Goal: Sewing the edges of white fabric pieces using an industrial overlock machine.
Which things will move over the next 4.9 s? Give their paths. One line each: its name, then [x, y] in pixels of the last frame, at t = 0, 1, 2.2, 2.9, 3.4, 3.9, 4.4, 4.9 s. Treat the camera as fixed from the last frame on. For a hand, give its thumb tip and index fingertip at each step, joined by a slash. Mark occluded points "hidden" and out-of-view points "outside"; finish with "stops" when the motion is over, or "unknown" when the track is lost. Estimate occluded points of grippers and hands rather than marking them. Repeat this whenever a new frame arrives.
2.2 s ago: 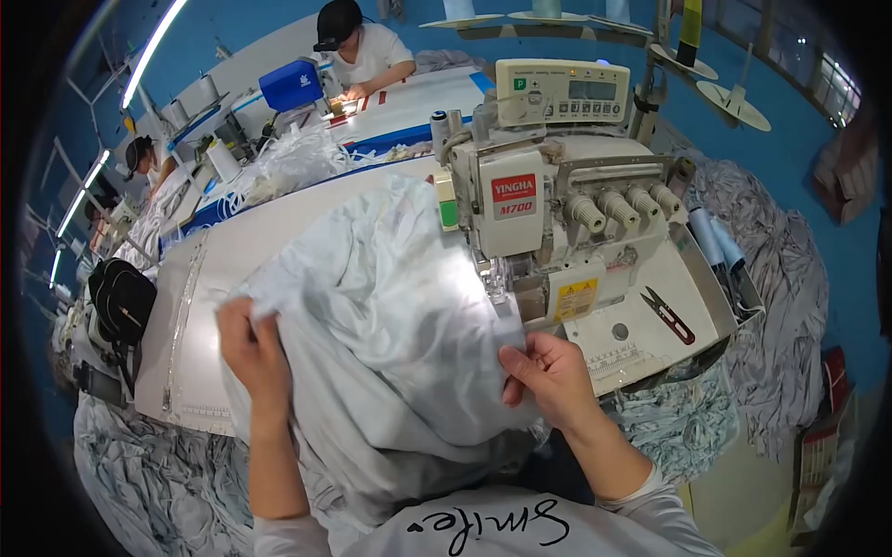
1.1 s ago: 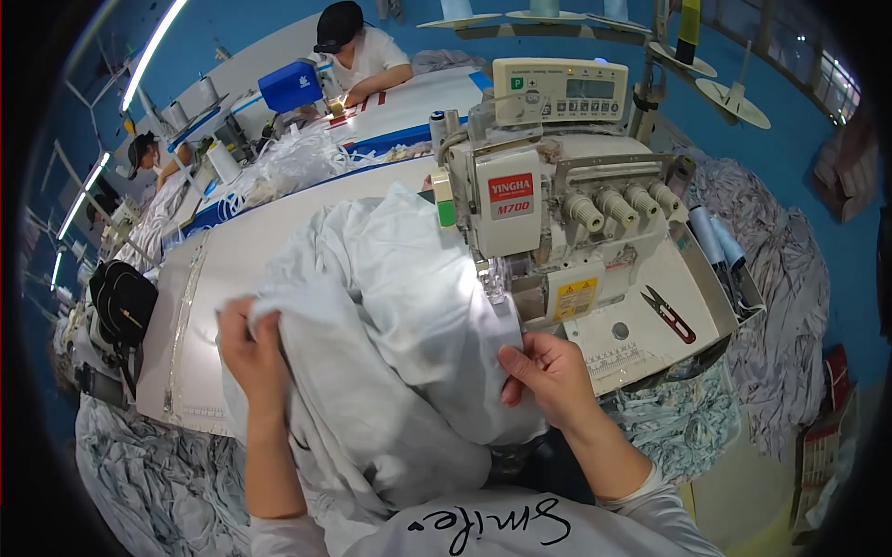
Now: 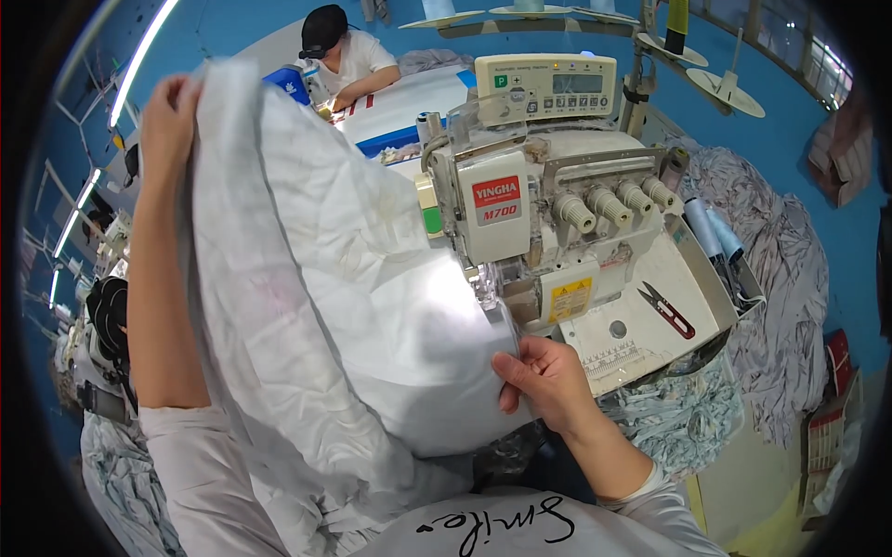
large white fabric piece: [334, 306] [374, 329] [324, 262] [337, 307] [331, 327] [347, 336] [338, 330] [343, 323]
left hand: [202, 88]/[189, 85] [261, 210]/[261, 209] [186, 18]/[183, 17] [122, 128]/[124, 126] [373, 361]/[362, 343] [339, 240]/[335, 233] [493, 365]/[513, 345] [471, 377]/[491, 360]
right hand: [498, 357]/[501, 369] [503, 352]/[507, 370] [502, 358]/[498, 363] [503, 360]/[510, 371] [500, 351]/[505, 365] [524, 350]/[512, 364] [529, 357]/[525, 379] [514, 360]/[520, 383]

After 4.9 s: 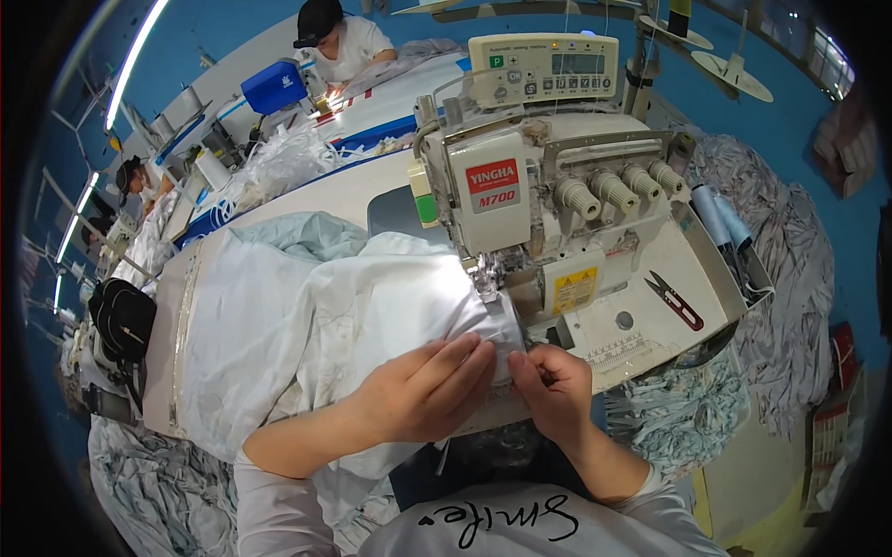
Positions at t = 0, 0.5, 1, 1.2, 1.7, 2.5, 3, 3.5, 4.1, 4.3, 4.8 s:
large white fabric piece: [328, 327] [320, 323] [308, 319] [284, 330] [269, 354] [283, 365] [301, 366] [297, 414] [294, 461] [313, 446] [324, 537]
left hand: [465, 380]/[486, 361] [452, 372]/[481, 341] [442, 321]/[455, 293] [429, 291]/[428, 273] [399, 297]/[412, 281] [422, 349]/[434, 326] [422, 341]/[449, 314] [424, 413]/[410, 383] outside [290, 531]/[288, 526] [372, 507]/[350, 503]
right hand: [511, 359]/[518, 382] [502, 344]/[508, 345] [471, 375]/[464, 352] [405, 452]/[375, 429] [368, 448]/[357, 436] [513, 491]/[506, 459] [470, 432]/[471, 415] [438, 480]/[421, 472] [322, 382]/[346, 349] [318, 556]/[277, 489] [419, 543]/[390, 495]

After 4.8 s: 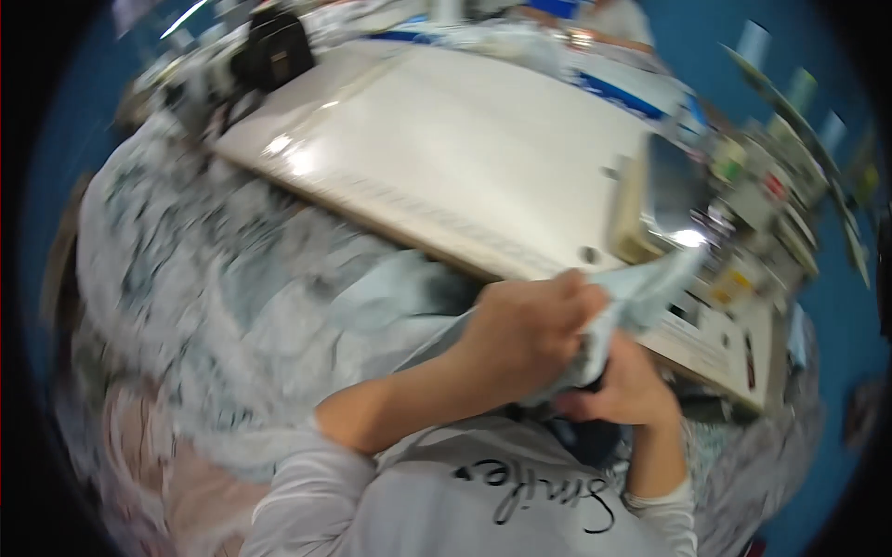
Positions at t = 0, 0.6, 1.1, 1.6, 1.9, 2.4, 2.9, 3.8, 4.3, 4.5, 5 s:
large white fabric piece: [446, 341] [546, 335] [507, 344] [610, 417] [562, 380] [568, 330] [611, 272] [617, 261] [627, 261] stops
left hand: [572, 330]/[578, 309] [401, 403]/[403, 390] [411, 184]/[446, 182] [538, 362]/[540, 365] [492, 328]/[496, 287] [473, 237]/[474, 229] [637, 156]/[673, 131] [665, 265]/[695, 263] [676, 264]/[713, 264] stops
right hand: [560, 400]/[564, 336] [737, 305]/[726, 276] [639, 226]/[617, 166] [687, 517]/[688, 503] [595, 483]/[595, 477] [588, 374]/[588, 352] [640, 365]/[646, 365] [661, 313]/[654, 310] [694, 303]/[678, 318] [692, 303]/[677, 318] [696, 305]/[685, 313]

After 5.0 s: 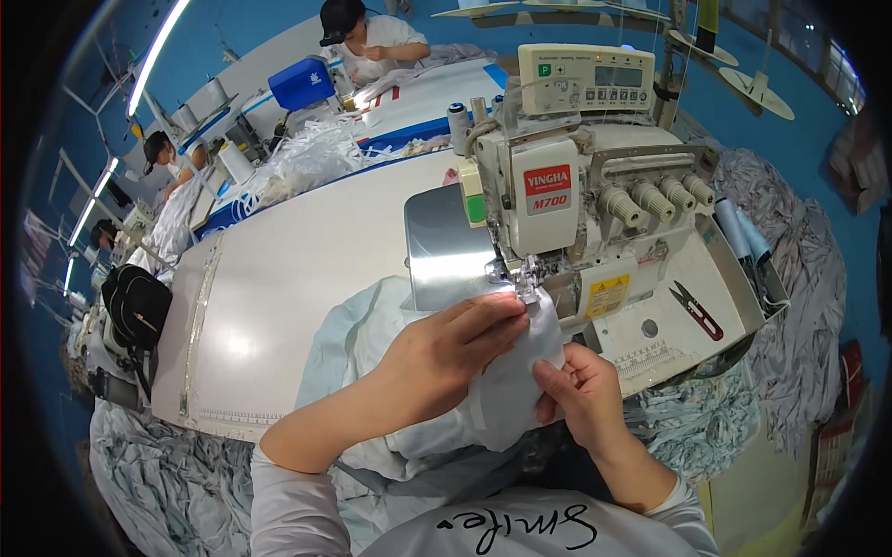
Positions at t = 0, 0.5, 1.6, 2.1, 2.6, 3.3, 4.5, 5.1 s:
large white fabric piece: [418, 404] [422, 401] [431, 390] [413, 362] [392, 336] [353, 278] [362, 278] [410, 360]
left hand: [479, 353]/[521, 320] [483, 351]/[522, 318] [315, 443]/[289, 439] [231, 397]/[238, 400] [198, 263]/[173, 264] [128, 37]/[149, 19] [167, 49]/[167, 42] [332, 368]/[324, 359]

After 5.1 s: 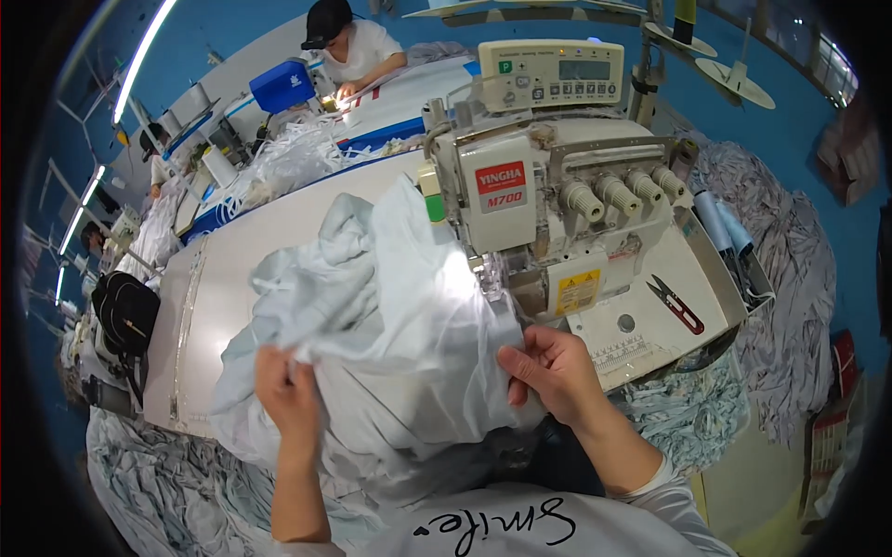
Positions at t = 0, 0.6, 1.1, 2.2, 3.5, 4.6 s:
large white fabric piece: [383, 355] [391, 337] [384, 351] [356, 300] [366, 320] [367, 323]
left hand: [312, 365]/[304, 356] [327, 320]/[306, 279] [272, 285]/[264, 286] [229, 104]/[213, 96] [220, 134]/[222, 137] [242, 169]/[234, 160]
right hand: [503, 351]/[516, 369] [504, 348]/[517, 366] [502, 353]/[508, 361] [496, 358]/[507, 372] [501, 353]/[514, 364] [528, 404]/[537, 383]

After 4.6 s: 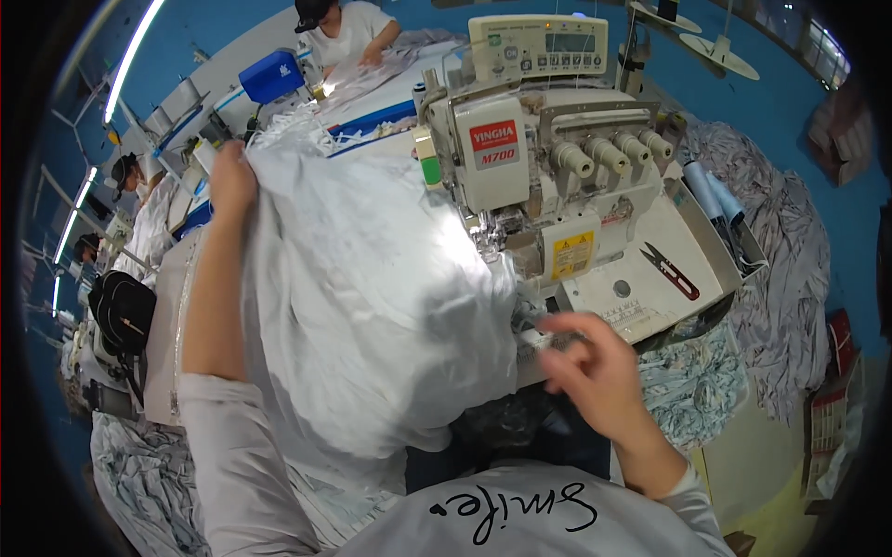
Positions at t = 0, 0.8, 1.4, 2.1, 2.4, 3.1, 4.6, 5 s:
large white fabric piece: [369, 299] [384, 299] [387, 295] [362, 265] [351, 288] [347, 275] [334, 323] [331, 326]
left hand: [243, 148]/[235, 141] [306, 289]/[310, 288] [284, 181]/[280, 189] [275, 80]/[264, 83] [467, 346]/[492, 277] [469, 337]/[494, 319] [410, 317]/[449, 293] [439, 330]/[484, 294]
right hand: [538, 366]/[546, 346] [513, 312]/[522, 325] [512, 314]/[524, 326] [509, 317]/[522, 329] [517, 307]/[524, 321] [517, 323]/[510, 292] [521, 456]/[523, 448] [527, 362]/[538, 322]

